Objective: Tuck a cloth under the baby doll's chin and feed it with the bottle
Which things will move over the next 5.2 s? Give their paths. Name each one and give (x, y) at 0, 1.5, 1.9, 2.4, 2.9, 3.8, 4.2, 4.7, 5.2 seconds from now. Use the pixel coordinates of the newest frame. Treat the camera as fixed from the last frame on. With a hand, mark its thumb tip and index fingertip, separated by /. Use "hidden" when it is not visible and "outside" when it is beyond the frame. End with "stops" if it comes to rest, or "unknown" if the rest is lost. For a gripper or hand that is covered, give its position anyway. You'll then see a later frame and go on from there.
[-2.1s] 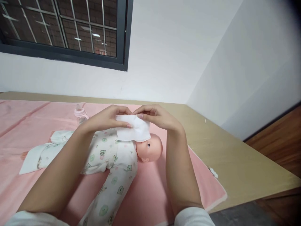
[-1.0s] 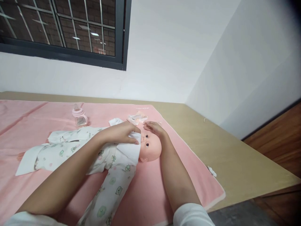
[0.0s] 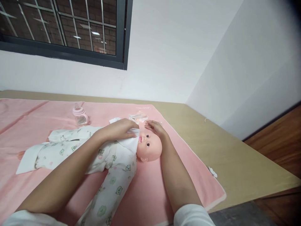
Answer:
white cloth wipe: (130, 142) (135, 140) (135, 138) (133, 138) (134, 143) (131, 141) (133, 136) (135, 134) (136, 143)
left hand: (134, 134)/(135, 137) (137, 138)/(142, 141) (137, 133)/(140, 137) (135, 133)/(139, 133) (134, 141)/(135, 140) (133, 136)/(133, 137) (136, 133)/(138, 134) (138, 130)/(140, 131) (139, 138)/(138, 140)

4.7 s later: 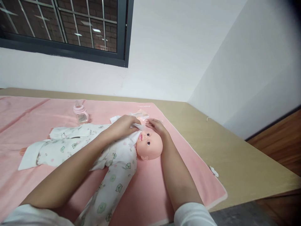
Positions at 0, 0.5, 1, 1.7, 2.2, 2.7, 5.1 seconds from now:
white cloth wipe: (135, 132) (136, 141) (136, 138) (132, 137) (130, 121) (129, 120) (138, 112)
left hand: (139, 129)/(141, 129) (140, 136)/(139, 139) (139, 133)/(141, 135) (134, 131)/(136, 133) (133, 114)/(133, 116) (129, 114)/(131, 116) unknown
right hand: (149, 120)/(147, 120) (148, 120)/(147, 120) (148, 120)/(147, 121) (148, 120)/(148, 120) (145, 111)/(143, 109) (138, 112)/(130, 108) (145, 118)/(144, 114)

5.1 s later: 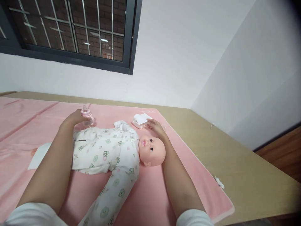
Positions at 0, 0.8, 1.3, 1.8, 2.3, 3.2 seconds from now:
baby bottle with pink handles: hidden (88, 117) (88, 116) (105, 110) (128, 116) (134, 115)
clear bottle cap: hidden (163, 128) (163, 128) (165, 111) (140, 105) (138, 106)
right hand: (147, 124)/(147, 119) (160, 129)/(166, 123) (161, 129)/(167, 124) (161, 109)/(163, 108) (130, 110)/(136, 94) (128, 118)/(144, 96)

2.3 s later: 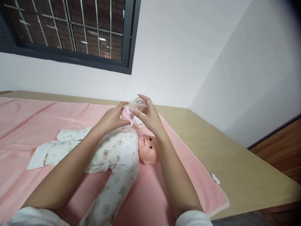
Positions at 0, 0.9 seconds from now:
right hand: (130, 109)/(136, 93) (128, 117)/(144, 95)

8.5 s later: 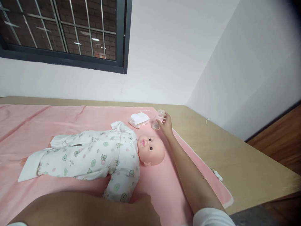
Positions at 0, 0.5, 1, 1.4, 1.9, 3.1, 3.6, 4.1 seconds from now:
baby bottle with pink handles: (159, 121) (158, 121) (158, 121) (155, 114) (132, 118) (90, 104) (83, 118) (83, 119)
clear bottle cap: (161, 114) (161, 114) (161, 114) (159, 106) (138, 104) (164, 122) (161, 126) (161, 127)
right hand: (156, 119)/(164, 112) (157, 119)/(167, 111) (156, 119)/(166, 111) (153, 111)/(163, 102) (131, 118)/(140, 100) (161, 123)/(165, 119) (161, 124)/(166, 123) (161, 124)/(166, 123)

